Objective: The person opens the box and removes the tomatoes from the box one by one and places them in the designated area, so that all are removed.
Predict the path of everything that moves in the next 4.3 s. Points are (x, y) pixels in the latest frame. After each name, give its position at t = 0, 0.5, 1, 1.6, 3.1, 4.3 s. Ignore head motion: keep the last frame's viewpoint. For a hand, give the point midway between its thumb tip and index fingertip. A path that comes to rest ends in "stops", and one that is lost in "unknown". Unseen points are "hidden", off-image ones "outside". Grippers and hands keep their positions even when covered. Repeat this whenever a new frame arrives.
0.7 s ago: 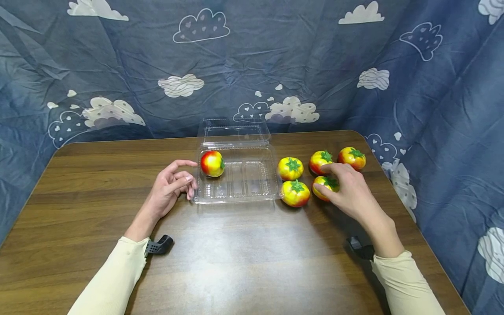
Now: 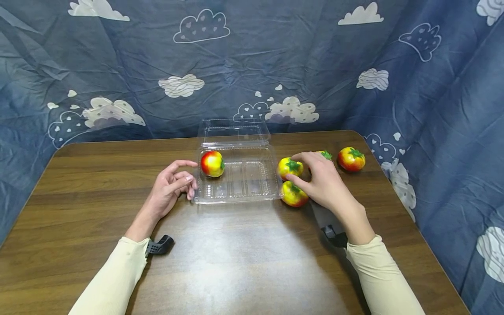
right hand: (296, 168) (272, 161) (255, 158) (241, 155) (220, 163) (220, 167)

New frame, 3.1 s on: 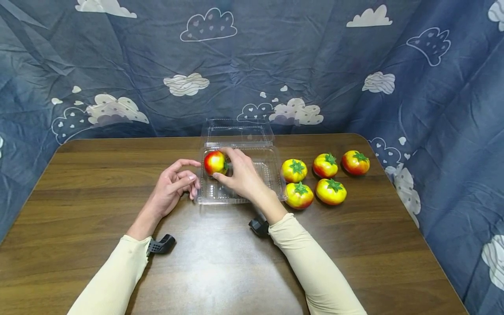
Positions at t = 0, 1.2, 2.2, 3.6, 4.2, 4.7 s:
yellow-red tomato: (216, 164) (217, 167) (219, 167) (241, 163) (246, 166) (288, 157)
right hand: (224, 163) (224, 167) (224, 166) (247, 163) (252, 164) (295, 157)

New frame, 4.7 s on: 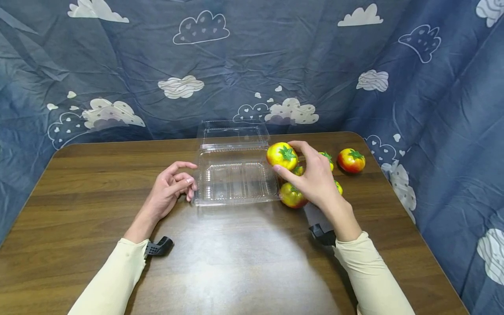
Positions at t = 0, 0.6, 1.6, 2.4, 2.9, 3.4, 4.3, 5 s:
yellow-red tomato: (282, 157) (339, 148) (359, 159) (358, 175) (356, 181) (355, 181) (359, 184) (361, 185)
right hand: (289, 156) (345, 146) (363, 155) (361, 172) (359, 179) (357, 180) (361, 178) (362, 173)

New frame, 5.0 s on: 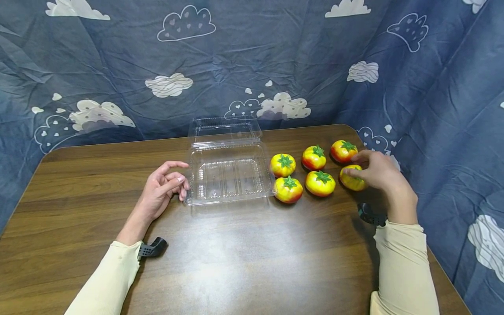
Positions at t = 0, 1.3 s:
right hand: (354, 165) (324, 148)

